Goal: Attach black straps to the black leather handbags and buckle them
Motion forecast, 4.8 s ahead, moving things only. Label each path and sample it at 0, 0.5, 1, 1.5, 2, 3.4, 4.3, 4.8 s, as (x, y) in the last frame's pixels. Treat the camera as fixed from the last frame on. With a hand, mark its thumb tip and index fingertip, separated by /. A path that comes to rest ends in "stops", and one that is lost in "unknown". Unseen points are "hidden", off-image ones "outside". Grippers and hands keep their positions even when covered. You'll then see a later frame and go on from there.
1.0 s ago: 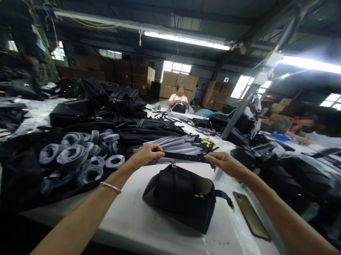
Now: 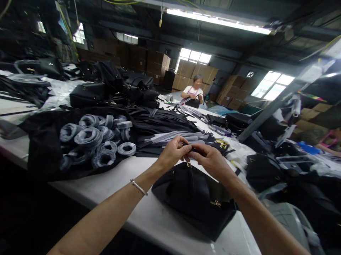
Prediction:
black leather handbag: (194, 200) (197, 200) (186, 202) (194, 208) (195, 219) (195, 223) (195, 226) (195, 229)
black strap with plastic sleeve: (200, 152) (198, 160) (193, 165) (193, 172) (193, 189) (196, 192) (198, 192) (197, 195)
left hand: (191, 147)/(187, 145) (196, 193)/(193, 167) (179, 224)/(184, 242) (180, 199)/(182, 187) (178, 190)/(180, 183) (185, 197)/(187, 193) (177, 192)/(179, 188) (176, 194)/(175, 195)
right hand: (190, 153)/(184, 148) (192, 160)/(190, 155) (185, 166)/(182, 161) (185, 174)/(182, 169) (191, 195)/(187, 187) (189, 190)/(191, 196) (185, 183)/(182, 182) (175, 203)/(176, 191)

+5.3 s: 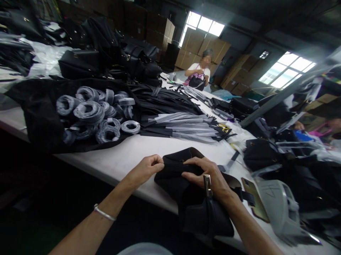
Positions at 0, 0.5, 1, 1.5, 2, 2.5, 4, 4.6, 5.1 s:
black strap with plastic sleeve: (194, 169) (187, 167) (187, 167) (187, 167) (191, 169) stops
left hand: (164, 165)/(161, 168) (149, 164)/(145, 167) (146, 163)/(143, 166) (164, 163)/(166, 158) (179, 170)/(181, 169) (181, 170)/(183, 170) (180, 163)/(178, 160) (179, 163)/(177, 160) (181, 165)/(179, 160)
right hand: (185, 174)/(184, 165) (185, 172)/(184, 163) (186, 172)/(184, 164) (185, 173)/(184, 164) (191, 174)/(194, 170) (188, 174)/(191, 173) (181, 168)/(181, 165) (183, 161)/(184, 167) (184, 159)/(185, 168)

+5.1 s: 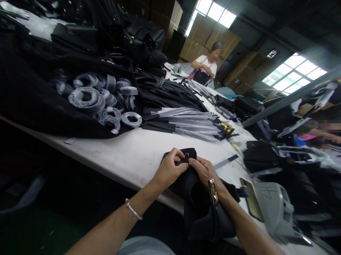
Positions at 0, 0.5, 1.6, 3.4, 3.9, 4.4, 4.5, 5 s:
black leather handbag: (200, 196) (203, 184) (177, 160) (195, 173) (195, 173) (195, 173) (195, 173) (200, 170)
black strap with plastic sleeve: (194, 166) (198, 163) (218, 164) (205, 190) (203, 209) (234, 191) (276, 193) (237, 170)
left hand: (186, 164)/(184, 159) (180, 163)/(180, 157) (171, 141)/(170, 135) outside (257, 206)/(267, 218) (251, 152)/(251, 166) (252, 169)/(244, 174) (197, 185)/(211, 176)
right hand: (189, 159)/(190, 167) (209, 150)/(207, 158) (215, 175)/(216, 161) outside/(237, 237) unknown

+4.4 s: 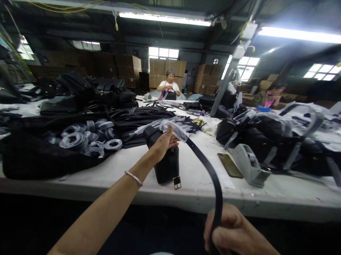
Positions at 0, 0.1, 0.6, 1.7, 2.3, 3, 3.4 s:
black leather handbag: (164, 159) (164, 159) (164, 154) (158, 148) stops
black strap with plastic sleeve: (205, 161) (224, 147) (204, 146) (213, 121) (199, 119) (211, 122) (207, 124)
left hand: (170, 125)/(180, 133) (168, 131)/(177, 139) (163, 163)/(168, 152) (174, 157)/(176, 162) (179, 157)/(183, 159) (181, 158)/(180, 157) (182, 161)/(184, 158)
right hand: (211, 218)/(206, 226) (209, 190)/(203, 195) (190, 147)/(190, 146) (191, 133)/(194, 135) (182, 141)/(184, 146) (186, 153)/(184, 157) (192, 142)/(193, 145)

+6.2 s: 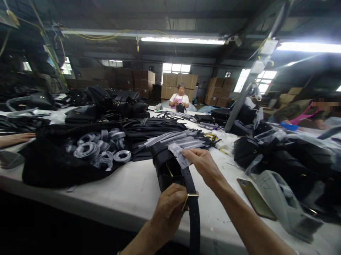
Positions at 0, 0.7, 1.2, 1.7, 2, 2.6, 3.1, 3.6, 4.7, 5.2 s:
black strap with plastic sleeve: (188, 177) (188, 179) (194, 185) (194, 180) (193, 181) (197, 183) (200, 186) (196, 185) (190, 178) (186, 165)
left hand: (188, 202)/(197, 200) (187, 192)/(192, 196) (188, 184)/(193, 185) (193, 192)/(194, 186) (189, 185)/(191, 188) (193, 184)/(193, 187) (196, 187)/(198, 182) (191, 186)/(196, 185) (190, 186)/(194, 192) (185, 177)/(189, 169)
right hand: (182, 150)/(184, 163) (198, 191)/(201, 205) (197, 200)/(198, 207) (200, 182)/(200, 197) (199, 185)/(200, 197) (204, 187)/(204, 204) (201, 194)/(201, 206) (198, 195)/(195, 199) (191, 162)/(182, 169) (196, 169)/(193, 174)

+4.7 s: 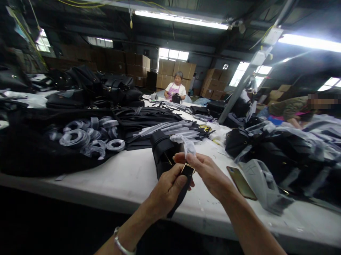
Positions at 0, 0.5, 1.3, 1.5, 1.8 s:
black strap with plastic sleeve: (188, 166) (184, 154) (199, 156) stops
left hand: (188, 174)/(191, 180) (183, 166)/(186, 158) (188, 170)/(192, 160) (186, 171)/(192, 163) (184, 168)/(190, 162)
right hand: (190, 151)/(179, 158) (194, 158)/(189, 162) (216, 177)/(214, 172) (211, 160)/(214, 155) (207, 157)/(208, 153)

